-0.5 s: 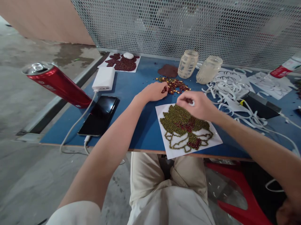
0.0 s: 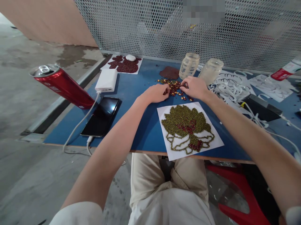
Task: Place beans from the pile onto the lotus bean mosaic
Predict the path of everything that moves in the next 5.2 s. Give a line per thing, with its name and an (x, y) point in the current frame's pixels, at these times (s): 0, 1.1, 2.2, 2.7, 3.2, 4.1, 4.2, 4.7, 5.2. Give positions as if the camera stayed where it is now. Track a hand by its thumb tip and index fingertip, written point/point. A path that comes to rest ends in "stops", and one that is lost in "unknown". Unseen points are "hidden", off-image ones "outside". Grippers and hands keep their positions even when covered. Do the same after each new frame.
small bean: hidden hidden hidden hidden hidden (179, 94) (181, 93) (176, 129) (175, 130)
left hand: (167, 94)/(168, 94) (163, 88)/(166, 86) (170, 93)/(172, 85) (170, 94)/(171, 86) (170, 94)/(170, 86) (170, 94)/(171, 89) (170, 94)/(171, 90) (169, 94)/(171, 87) (169, 94)/(170, 86)
right hand: (181, 88)/(181, 88) (178, 92)/(170, 91) (176, 82)/(173, 83) (170, 83)/(171, 85) unknown

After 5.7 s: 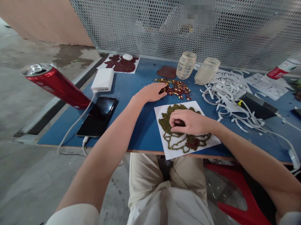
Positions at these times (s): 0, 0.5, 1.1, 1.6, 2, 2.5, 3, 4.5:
small bean: hidden hidden (175, 93) (176, 96) (173, 132) (173, 131) hidden hidden
left hand: (166, 93)/(168, 87) (166, 93)/(169, 89) (166, 93)/(169, 89) (166, 94)/(169, 88) (166, 93)/(169, 87) (166, 93)/(168, 87) (166, 93)/(168, 86) (156, 88)/(165, 86)
right hand: (171, 128)/(176, 127) (180, 96)/(179, 96) (177, 95)/(176, 96) (178, 98)/(178, 100) (174, 132)/(177, 135) (173, 130)/(176, 132) (171, 131)/(175, 132) (168, 94)/(166, 94)

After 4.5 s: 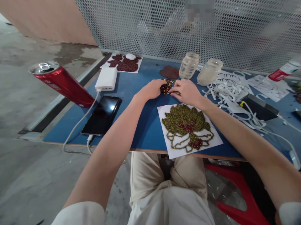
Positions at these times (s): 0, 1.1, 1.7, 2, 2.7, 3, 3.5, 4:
small bean: hidden (172, 95) (176, 133) (177, 131) hidden hidden hidden hidden
right hand: (171, 94)/(169, 94) (173, 97)/(172, 99) (176, 132)/(177, 134) (177, 130)/(179, 132) (176, 129)/(180, 128) (176, 131)/(180, 131) (168, 94)/(167, 95) (167, 93)/(167, 94)

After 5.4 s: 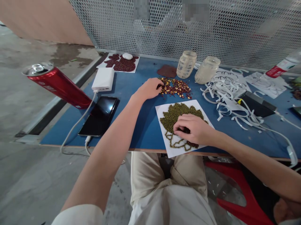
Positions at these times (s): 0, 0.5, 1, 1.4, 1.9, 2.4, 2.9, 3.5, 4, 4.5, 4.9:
small bean: hidden hidden hidden hidden hidden (176, 94) (179, 120) (175, 126) (175, 128) stops
right hand: (175, 131)/(177, 134) (174, 130)/(178, 131) (175, 116)/(179, 118) (168, 92)/(167, 93) (166, 91)/(165, 92) (176, 96)/(178, 98) (180, 122)/(183, 123) (175, 128)/(178, 129) (174, 129)/(178, 130) stops

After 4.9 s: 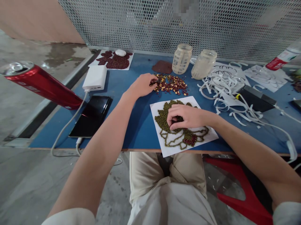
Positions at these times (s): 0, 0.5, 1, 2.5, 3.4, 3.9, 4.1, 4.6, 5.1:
small bean: hidden hidden hidden (170, 90) (171, 126) (172, 128) hidden hidden hidden
left hand: (155, 85)/(158, 81) (155, 86)/(158, 82) (155, 86)/(158, 82) (168, 92)/(167, 94) (167, 92)/(167, 94) (167, 92)/(166, 94) (167, 92)/(166, 94) (164, 89)/(163, 91) (156, 88)/(155, 88)
right hand: (168, 130)/(172, 128) (169, 131)/(172, 129) (169, 132)/(173, 129) (173, 98)/(173, 94) (172, 126)/(171, 128) (171, 130)/(172, 132) (170, 133)/(174, 132) (169, 123)/(173, 121) (173, 104)/(175, 104)

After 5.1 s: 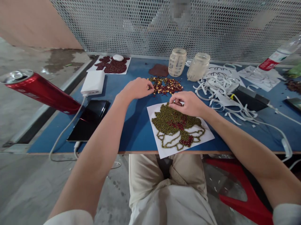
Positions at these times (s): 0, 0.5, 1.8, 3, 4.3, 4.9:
small bean: (154, 89) (164, 89) (172, 133) hidden hidden hidden
left hand: (153, 91)/(152, 91) (163, 91)/(162, 95) (162, 90)/(161, 92) (158, 89)/(159, 90) (162, 98)/(162, 99) (167, 132)/(167, 134)
right hand: (169, 106)/(171, 106) (170, 101)/(170, 98) (171, 133)/(173, 135) (169, 116)/(173, 114) (173, 97)/(176, 98) (174, 95)/(177, 96)

